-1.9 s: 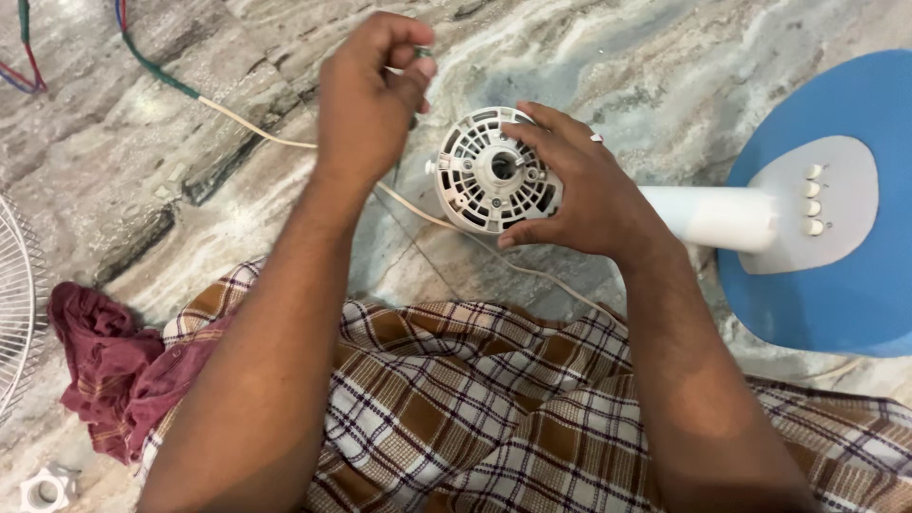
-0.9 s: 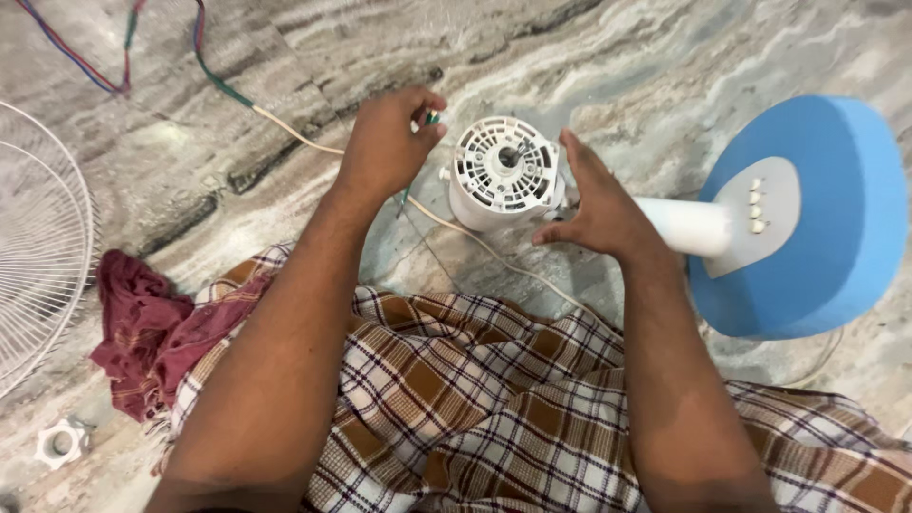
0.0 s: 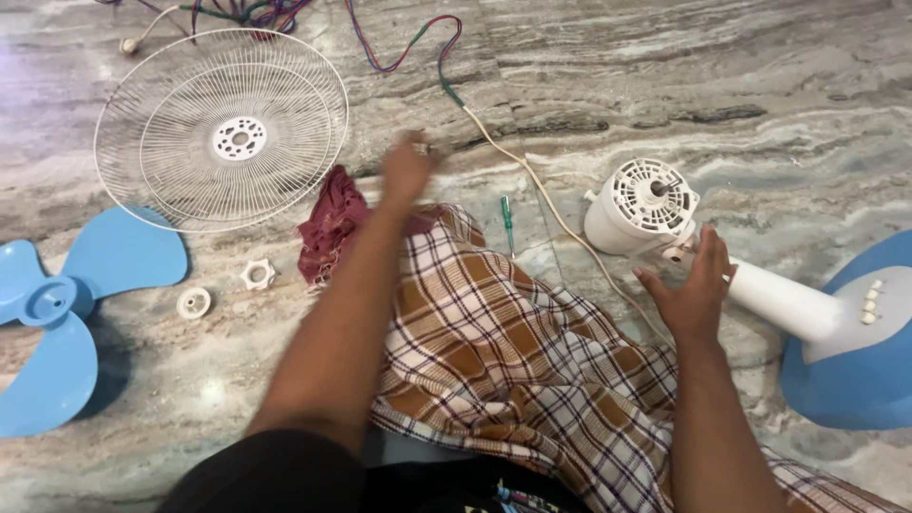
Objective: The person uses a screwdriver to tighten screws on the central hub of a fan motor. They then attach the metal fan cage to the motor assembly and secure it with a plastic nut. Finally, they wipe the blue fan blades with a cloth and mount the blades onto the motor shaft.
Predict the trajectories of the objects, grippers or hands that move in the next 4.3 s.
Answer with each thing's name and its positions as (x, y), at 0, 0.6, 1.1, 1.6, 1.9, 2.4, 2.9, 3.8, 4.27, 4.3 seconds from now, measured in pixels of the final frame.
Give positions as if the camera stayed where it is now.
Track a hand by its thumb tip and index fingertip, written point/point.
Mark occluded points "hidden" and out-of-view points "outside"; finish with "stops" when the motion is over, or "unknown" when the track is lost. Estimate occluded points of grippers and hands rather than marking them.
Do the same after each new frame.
white wire fan cage: (239, 138) (239, 124) (290, 62) (667, 140) (695, 162) (681, 173) (675, 180) (668, 181) (677, 184) (678, 184)
left hand: (445, 156)/(421, 141) (241, 183)/(263, 198) (252, 192)/(257, 181) (508, 178)/(517, 161) (522, 181)/(541, 141) (514, 179)/(533, 142) (513, 179)/(532, 142) (508, 179)/(524, 144) (523, 154)/(524, 154) (524, 151)/(524, 157)
right hand: (635, 273)/(708, 226) (642, 264)/(717, 223) (661, 262)/(732, 219) (696, 260)/(757, 231) (711, 284)/(763, 259) (718, 285)/(759, 264) (726, 283)/(758, 265) (804, 282)/(830, 273) (910, 283)/(909, 262) outside

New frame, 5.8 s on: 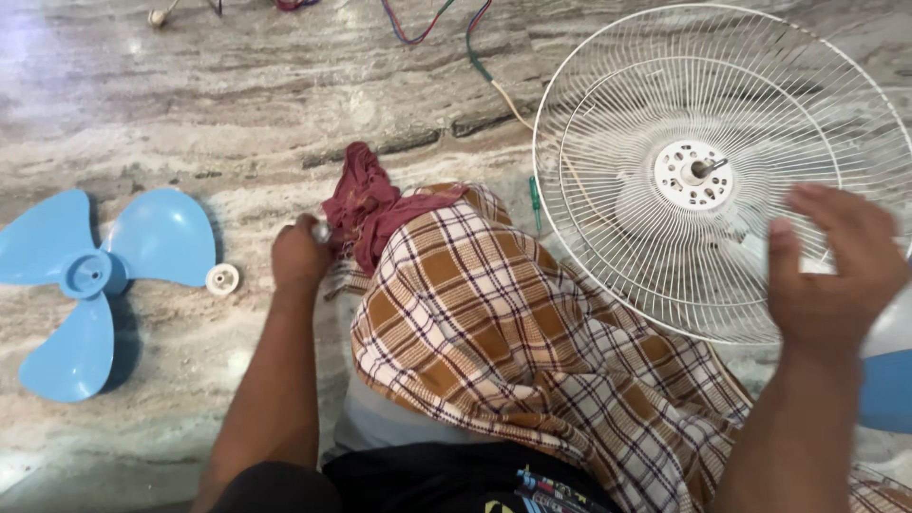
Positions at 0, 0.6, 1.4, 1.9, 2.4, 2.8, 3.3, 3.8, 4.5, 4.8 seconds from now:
white wire fan cage: (693, 174) (693, 174) (693, 174) (693, 174) (693, 174) (693, 174) (693, 174) (693, 174) (668, 178) (669, 181)
white star-shaped plastic nut: (321, 231) (364, 178) (522, 251) (512, 277) (520, 278) (501, 273) (375, 170) (380, 41) (715, 140) (708, 150)
maroon cloth rag: (370, 207) (388, 196) (522, 282) (520, 296) (526, 276) (498, 289) (427, 215) (347, 178) stops
left hand: (331, 237)/(311, 223) (381, 193)/(361, 190) (515, 261)/(515, 282) (507, 297)/(521, 258) (514, 308)/(519, 240) (490, 301)/(492, 276) (353, 176)/(375, 145) (388, 82)/(358, 36) (685, 192)/(726, 145) (674, 199)/(710, 159)
right hand: (782, 223)/(795, 206) (734, 223)/(743, 206) (515, 275)/(535, 248) (501, 302)/(528, 250) (505, 279)/(525, 234) (497, 285)/(516, 232) (489, 288)/(506, 223) (770, 181)/(784, 158) (867, 210)/outside (886, 219)/outside

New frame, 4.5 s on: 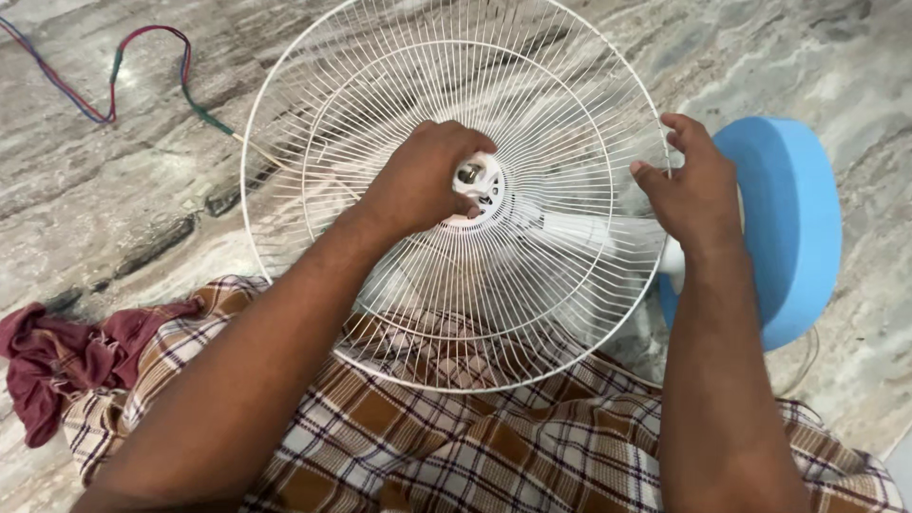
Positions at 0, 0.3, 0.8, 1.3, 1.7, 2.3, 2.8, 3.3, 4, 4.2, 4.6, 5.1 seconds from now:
white wire fan cage: (467, 188) (470, 189) (469, 191) (469, 191) (476, 183) (481, 190) stops
left hand: (480, 215)/(495, 155) (475, 223)/(488, 170) (467, 209)/(489, 152) (398, 187)/(397, 105) (312, 142)/(287, 120) (295, 140)/(283, 105) (306, 134)/(283, 111) (289, 136)/(286, 118) (284, 135)/(282, 121) (282, 137)/(280, 124) stops
right hand: (636, 166)/(671, 116) (653, 169)/(664, 115) (611, 163)/(649, 96) (473, 222)/(474, 158) (461, 213)/(468, 153) (460, 216)/(467, 164) (450, 222)/(473, 157) (469, 225)/(477, 141) (464, 220)/(481, 162) (468, 219)/(507, 168) (481, 227)/(509, 172) (482, 220)/(488, 122)

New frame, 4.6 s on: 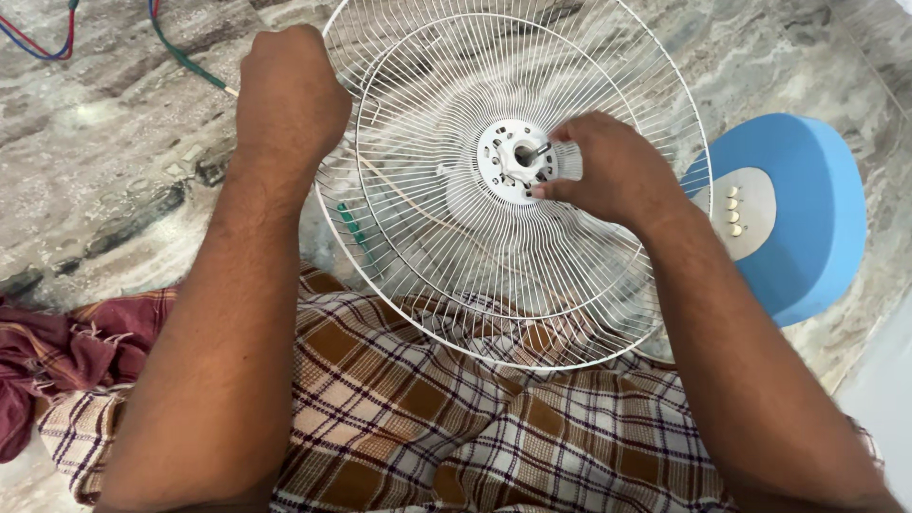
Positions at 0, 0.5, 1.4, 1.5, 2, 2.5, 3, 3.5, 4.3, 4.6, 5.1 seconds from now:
left hand: (318, 84)/(313, 67) (316, 89)/(310, 70) (316, 95)/(310, 75) (317, 97)/(311, 76) (316, 84)/(314, 55) (309, 80)/(316, 47) (308, 84)/(316, 57) (439, 221)/(474, 140) (437, 216)/(470, 151) (439, 215)/(470, 152) (445, 219)/(473, 155)
right hand: (533, 199)/(558, 145) (532, 192)/(549, 92) (520, 197)/(530, 110) (515, 190)/(546, 117) (520, 166)/(536, 113) (506, 193)/(516, 121) (509, 190)/(530, 133) (519, 202)/(513, 126) (517, 191)/(526, 121) (509, 194)/(531, 133) (506, 187)/(530, 128)

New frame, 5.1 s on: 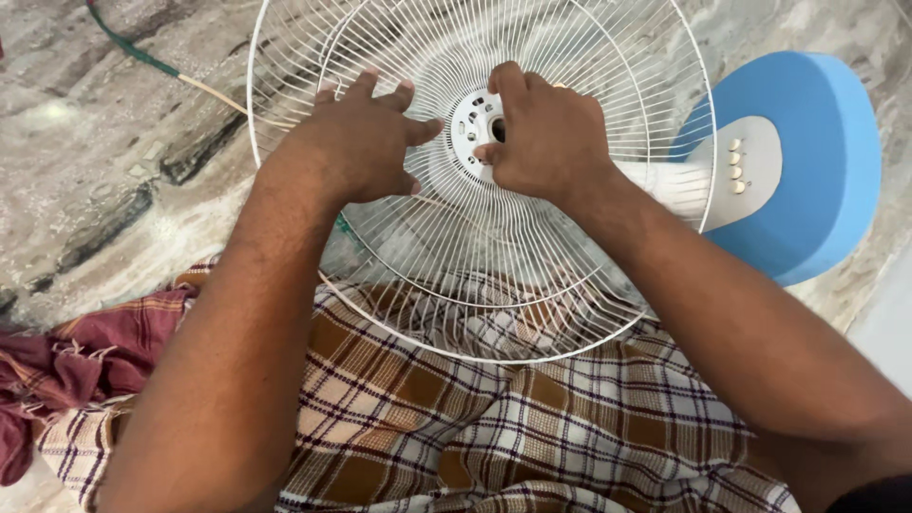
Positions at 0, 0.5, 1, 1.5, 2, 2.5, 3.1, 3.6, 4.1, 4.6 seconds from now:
left hand: (418, 196)/(442, 125) (417, 194)/(441, 124) (420, 191)/(442, 121) (421, 189)/(444, 118) (424, 183)/(442, 126) (416, 168)/(436, 138) (433, 160)/(438, 131) (426, 149)/(426, 123) (432, 159)/(419, 128) (428, 179)/(411, 140)
right hand: (481, 156)/(501, 90) (503, 161)/(482, 104) (482, 165)/(484, 82) (482, 157)/(498, 74) (481, 166)/(481, 84) (510, 176)/(493, 117) (507, 178)/(492, 108) (494, 169)/(496, 109) (494, 176)/(489, 103) (591, 215)/(594, 162)

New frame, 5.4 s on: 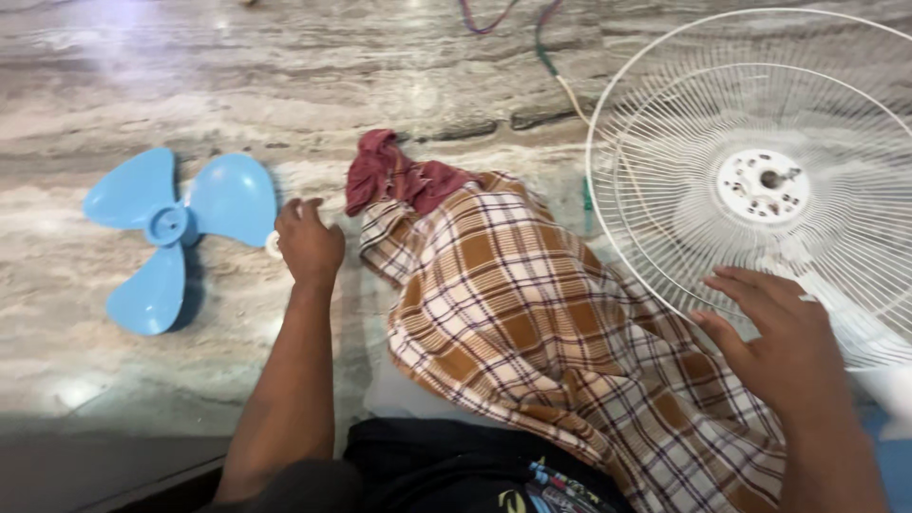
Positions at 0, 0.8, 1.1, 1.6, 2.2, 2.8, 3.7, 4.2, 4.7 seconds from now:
maroon cloth rag: (399, 177) (399, 177) (399, 177) (399, 177) (399, 177) (379, 135) (354, 28) hidden hidden
blue three-blade fan propeller: (170, 224) (117, 210) (219, 25) outside outside (904, 254) (888, 248) outside outside
left hand: (330, 230)/(318, 203) (134, 251)/(138, 255) (187, 132)/(191, 107) (731, 312)/(770, 281) (481, 169)/(485, 142) (303, 113)/(306, 113) (300, 9)/outside unknown
right hand: (694, 317)/(712, 282) (688, 333)/(702, 290) (700, 332)/(711, 282) outside/(899, 245) outside/(875, 253) outside/(865, 265) outside/(869, 252) outside/(885, 248) outside

